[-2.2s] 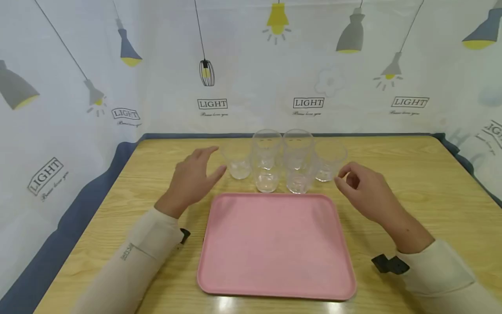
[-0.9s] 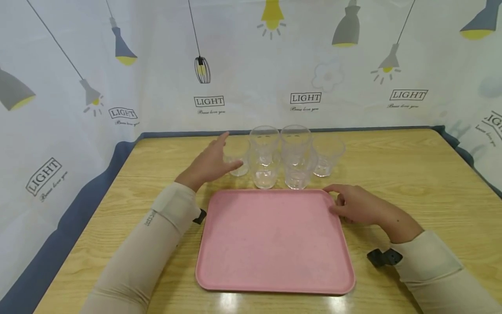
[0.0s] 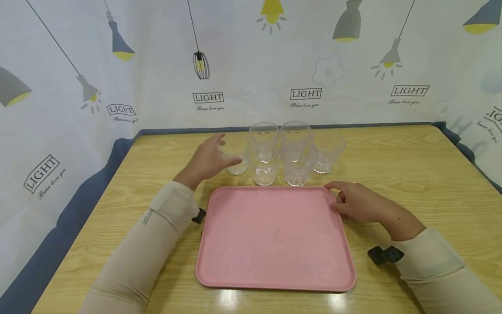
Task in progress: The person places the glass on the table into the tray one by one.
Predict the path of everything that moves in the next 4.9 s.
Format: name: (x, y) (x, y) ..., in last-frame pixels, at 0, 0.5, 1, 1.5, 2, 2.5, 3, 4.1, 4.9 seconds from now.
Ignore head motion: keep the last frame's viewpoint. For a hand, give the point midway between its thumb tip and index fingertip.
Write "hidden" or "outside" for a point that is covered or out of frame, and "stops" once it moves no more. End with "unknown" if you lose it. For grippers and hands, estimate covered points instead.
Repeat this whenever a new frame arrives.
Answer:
clear glass: (235, 156) (231, 156) (224, 161) (226, 171) (226, 181) (226, 187) stops
left hand: (235, 146) (232, 147) (228, 153) (229, 164) (228, 173) (229, 179) stops

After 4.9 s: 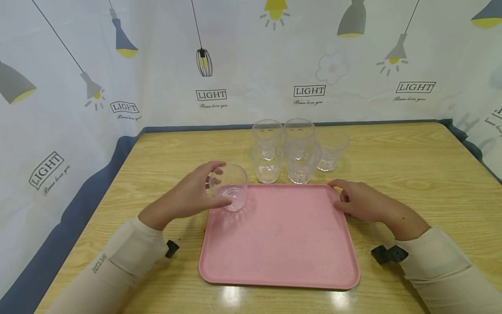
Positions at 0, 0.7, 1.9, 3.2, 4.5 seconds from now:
left hand: (231, 180) (231, 180) (249, 161) (263, 153) (264, 153)

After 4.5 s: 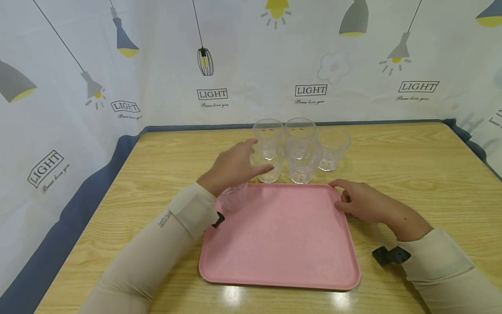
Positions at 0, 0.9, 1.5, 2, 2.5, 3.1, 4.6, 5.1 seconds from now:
clear glass: (268, 163) (268, 163) (268, 163) (268, 162) (267, 163) (266, 168) (259, 186) (254, 195)
left hand: (265, 153) (266, 153) (267, 154) (266, 153) (267, 155) (266, 161) (258, 182) (252, 191)

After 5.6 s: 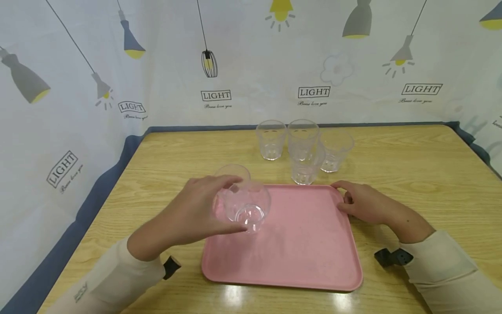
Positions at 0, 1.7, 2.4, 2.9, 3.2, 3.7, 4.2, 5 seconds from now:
clear glass: (249, 206) (231, 225) stops
left hand: (246, 201) (230, 217) (218, 196) (209, 178) (214, 175) (221, 177) (229, 180) (235, 181)

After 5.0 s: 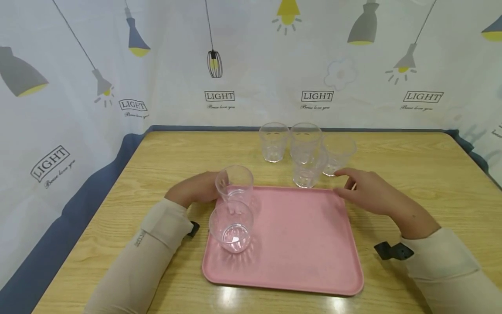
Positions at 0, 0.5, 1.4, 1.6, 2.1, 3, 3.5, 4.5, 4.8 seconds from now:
clear glass: (309, 167) (309, 167) (309, 167) (309, 167) (308, 166) (305, 164) (297, 167) (281, 182) (279, 185)
right hand: (328, 181) (319, 169) (313, 159) (311, 157) (310, 158) (306, 157) (298, 161) (283, 176) (281, 178)

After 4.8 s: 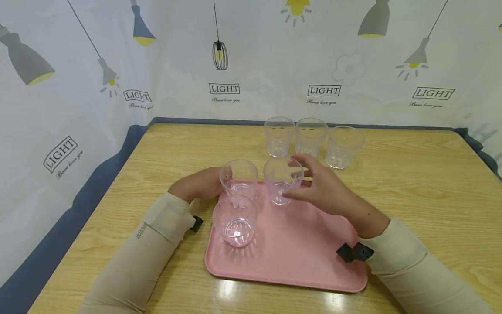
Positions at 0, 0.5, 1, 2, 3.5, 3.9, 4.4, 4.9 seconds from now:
right hand: (285, 174) (281, 181) (281, 182) (281, 181) (302, 154) (318, 143) (340, 135) (341, 133)

